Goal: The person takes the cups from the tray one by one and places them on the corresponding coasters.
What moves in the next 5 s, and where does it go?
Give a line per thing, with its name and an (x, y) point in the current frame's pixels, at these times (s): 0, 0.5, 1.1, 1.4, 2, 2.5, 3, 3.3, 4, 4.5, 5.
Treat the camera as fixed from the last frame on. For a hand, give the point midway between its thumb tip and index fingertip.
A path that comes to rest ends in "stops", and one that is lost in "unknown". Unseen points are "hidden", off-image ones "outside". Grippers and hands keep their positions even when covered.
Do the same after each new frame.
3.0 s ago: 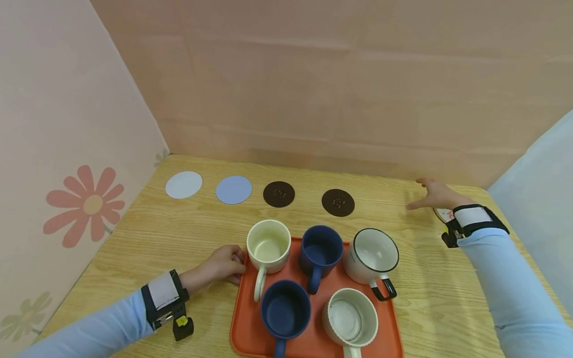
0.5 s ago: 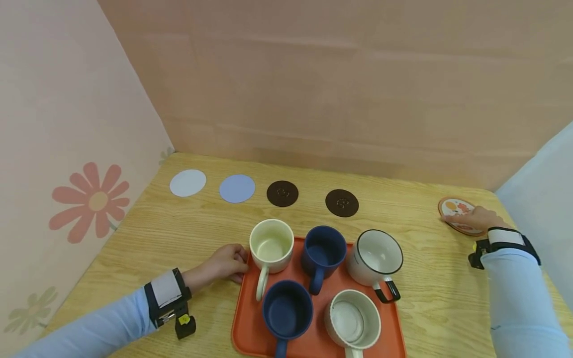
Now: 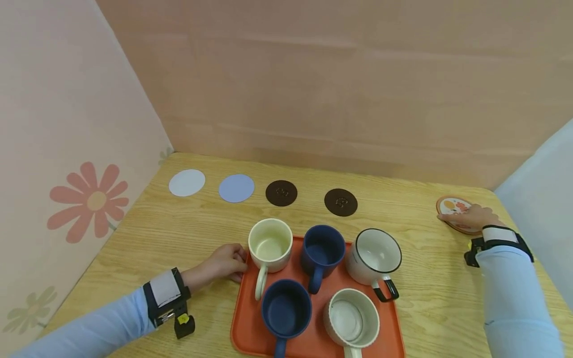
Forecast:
orange and white patterned coaster: (459, 215) (456, 215) (447, 215) (440, 215) (429, 215) (422, 215) (414, 215) (408, 213) (400, 213) stops
right hand: (469, 214) (463, 219) (455, 214) (449, 214) (436, 215) (428, 216) (419, 215) (413, 215) (405, 214) stops

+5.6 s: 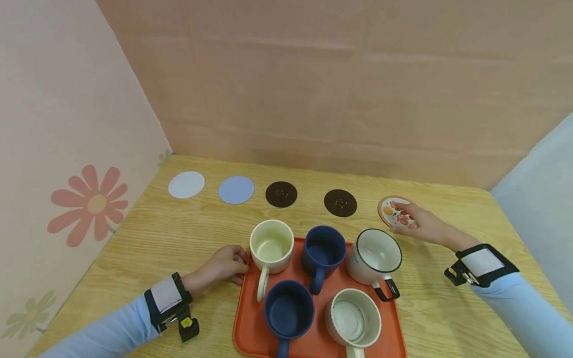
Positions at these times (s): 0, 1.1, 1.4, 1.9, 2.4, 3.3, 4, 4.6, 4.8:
left hand: (252, 270) (252, 271) (251, 273) (250, 274) (255, 264) (273, 287) (266, 284) (251, 271) (249, 269)
right hand: (401, 217) (401, 266) (400, 278) (396, 286) stops

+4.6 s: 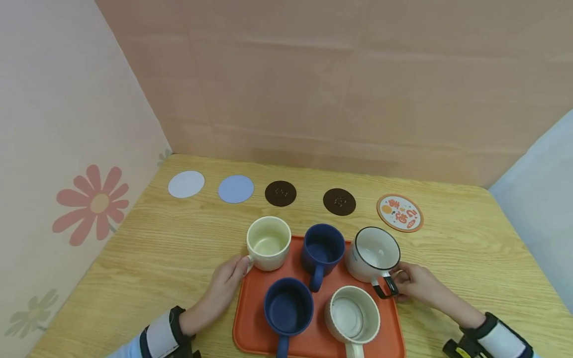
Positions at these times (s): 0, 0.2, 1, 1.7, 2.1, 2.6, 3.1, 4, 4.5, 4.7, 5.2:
smooth pale yellow mug: (269, 243) (269, 242) (253, 207) (235, 190) (224, 183) (211, 175) (199, 170) (182, 168) (179, 169) stops
left hand: (251, 269) (248, 267) (229, 236) (215, 216) (206, 208) (195, 199) (186, 192) (172, 184) stops

